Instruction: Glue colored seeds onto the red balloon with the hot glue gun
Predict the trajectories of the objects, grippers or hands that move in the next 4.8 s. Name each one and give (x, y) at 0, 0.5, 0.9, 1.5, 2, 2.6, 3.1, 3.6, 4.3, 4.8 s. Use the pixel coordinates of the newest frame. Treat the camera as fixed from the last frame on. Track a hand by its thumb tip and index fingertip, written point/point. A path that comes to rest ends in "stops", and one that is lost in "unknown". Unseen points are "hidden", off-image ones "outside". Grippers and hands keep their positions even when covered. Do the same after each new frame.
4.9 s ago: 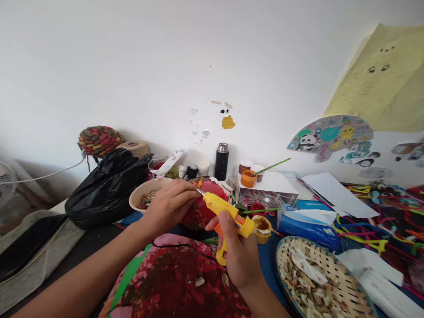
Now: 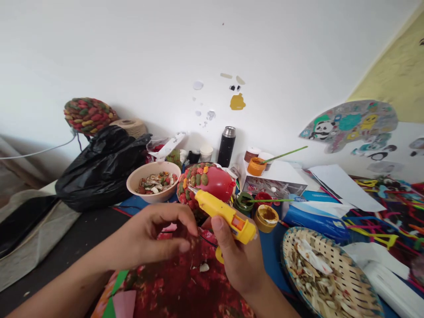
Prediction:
yellow hot glue gun: (224, 215) (226, 217) (220, 218) (221, 214) (228, 207) (227, 207) (238, 206) (226, 213) (215, 222) (214, 223)
green painted seed shell: hidden (176, 192) (177, 190) (181, 204) hidden hidden hidden (166, 195) (178, 197) (180, 201)
left hand: (194, 249)/(198, 243) (174, 191)/(180, 190) (176, 190)/(180, 188) (180, 204)/(183, 201) (194, 240)/(197, 238) (196, 249)/(202, 245) (191, 304)/(206, 302) (163, 194)/(168, 191) (178, 197)/(177, 193) (181, 200)/(180, 197)
right hand: (212, 214)/(205, 233) (215, 216)/(204, 233) (210, 216)/(201, 233) (213, 211)/(204, 230) (232, 206)/(207, 214) (230, 208)/(207, 206) (242, 205)/(216, 209) (221, 218)/(206, 223) (203, 225)/(199, 238) (201, 224)/(202, 244)

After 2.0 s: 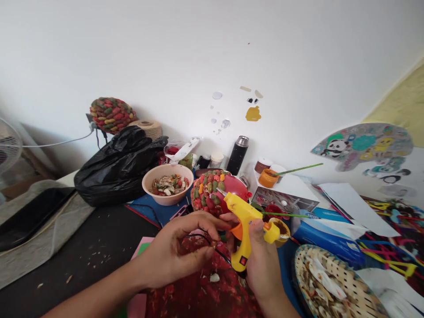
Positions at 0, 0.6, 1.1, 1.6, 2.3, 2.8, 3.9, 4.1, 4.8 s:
yellow hot glue gun: (246, 217) (246, 217) (258, 217) (246, 223) (234, 231) stops
green painted seed shell: hidden hidden hidden (189, 200) (197, 202) (199, 206) stops
left hand: (216, 248)/(218, 246) (214, 257)/(221, 253) (207, 315)/(223, 315) (188, 199)/(189, 195) (198, 202)/(195, 198) (202, 206)/(198, 202) stops
right hand: (254, 217)/(222, 222) (252, 219)/(224, 214) (265, 217)/(233, 218) (244, 228)/(222, 231) (225, 234)/(216, 246) (223, 232)/(219, 253) (223, 230)/(222, 252) stops

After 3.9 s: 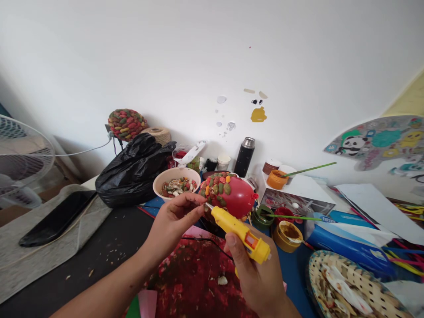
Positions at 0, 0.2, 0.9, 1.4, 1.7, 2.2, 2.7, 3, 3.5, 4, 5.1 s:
yellow hot glue gun: (239, 232) (239, 232) (240, 232) (239, 231) (239, 231) (238, 230) (236, 231) (236, 231) (248, 227) (270, 221) (264, 222)
green painted seed shell: (205, 207) (205, 207) (205, 206) (204, 205) (203, 204) (203, 204) (203, 202) (202, 202) (170, 176) hidden hidden
left hand: (208, 207)/(205, 204) (208, 207)/(205, 203) (207, 206)/(203, 203) (205, 204)/(202, 201) (204, 204)/(201, 200) (204, 204)/(201, 200) (204, 203)/(200, 199) (204, 202)/(200, 199) (173, 178)/(169, 175) (221, 208)/(230, 208) (228, 202)/(226, 205)
right hand: (228, 230)/(228, 253) (228, 230)/(228, 253) (228, 229)/(228, 252) (228, 227)/(227, 251) (228, 227)/(228, 252) (227, 228)/(227, 253) (226, 228)/(226, 253) (225, 228)/(226, 253) (241, 223)/(230, 243) (275, 213)/(244, 230) (264, 218)/(234, 231)

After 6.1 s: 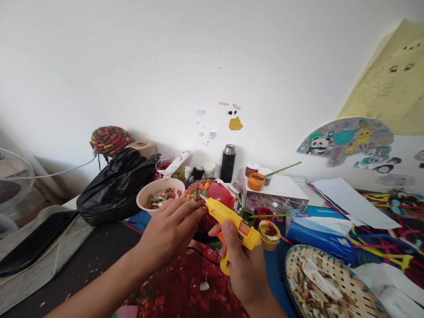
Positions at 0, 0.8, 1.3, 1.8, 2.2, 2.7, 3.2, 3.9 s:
yellow hot glue gun: (231, 222) (226, 222) (223, 223) (225, 224) (225, 224) (219, 225) (217, 230) (210, 236)
green painted seed shell: hidden hidden hidden hidden (198, 224) (198, 234) (198, 231) hidden
left hand: (199, 217)/(207, 212) (210, 281)/(212, 287) unknown
right hand: (225, 218)/(209, 236) (220, 221)/(204, 238) (216, 223)/(207, 245) (217, 222)/(205, 241) (216, 220)/(206, 238) (201, 227)/(200, 233) (201, 231)/(200, 239) (200, 233)/(202, 250)

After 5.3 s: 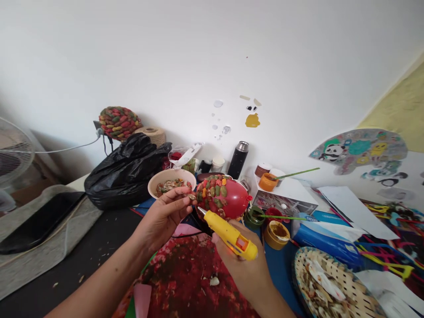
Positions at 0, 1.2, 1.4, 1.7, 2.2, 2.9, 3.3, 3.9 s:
yellow hot glue gun: (229, 233) (233, 227) (233, 227) (231, 229) (245, 226) (250, 223) (251, 225) (258, 223)
green painted seed shell: (192, 197) (213, 228) (214, 229) (212, 231) (210, 236) (217, 255) (218, 257) (214, 235)
left hand: (194, 200)/(188, 191) (214, 232)/(208, 216) (215, 232)/(208, 215) (215, 231)/(212, 226) (208, 238)/(209, 230) (220, 260)/(220, 251) (223, 268)/(223, 258) (218, 243)/(216, 238)
right hand: (216, 232)/(224, 252) (215, 227)/(212, 226) (215, 226)/(213, 220) (215, 229)/(211, 230) (238, 226)/(220, 230) (259, 221)/(224, 221) (256, 225)/(224, 221) (267, 224)/(232, 222)

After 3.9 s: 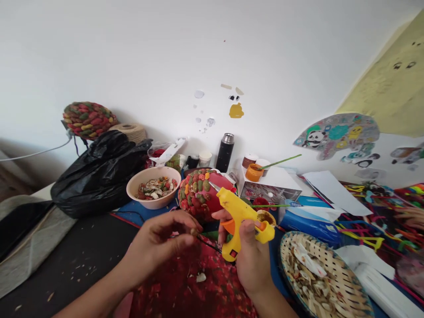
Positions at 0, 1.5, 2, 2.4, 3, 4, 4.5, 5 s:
yellow hot glue gun: (240, 215) (214, 229) (213, 230) (213, 230) (216, 228) stops
green painted seed shell: (195, 232) (179, 208) (180, 209) (180, 209) (180, 208) (179, 206) (177, 206) (175, 204)
left hand: (198, 240)/(197, 235) (180, 207)/(177, 204) (180, 208)/(178, 204) (180, 208)/(178, 205) (180, 209)/(179, 205) (178, 207)/(176, 202) stops
right hand: (247, 216)/(214, 217) (204, 229)/(205, 256) (203, 230)/(205, 257) (203, 230)/(205, 257) (205, 226)/(207, 253) (204, 227)/(208, 254) (204, 226)/(207, 253) (203, 226)/(202, 251)

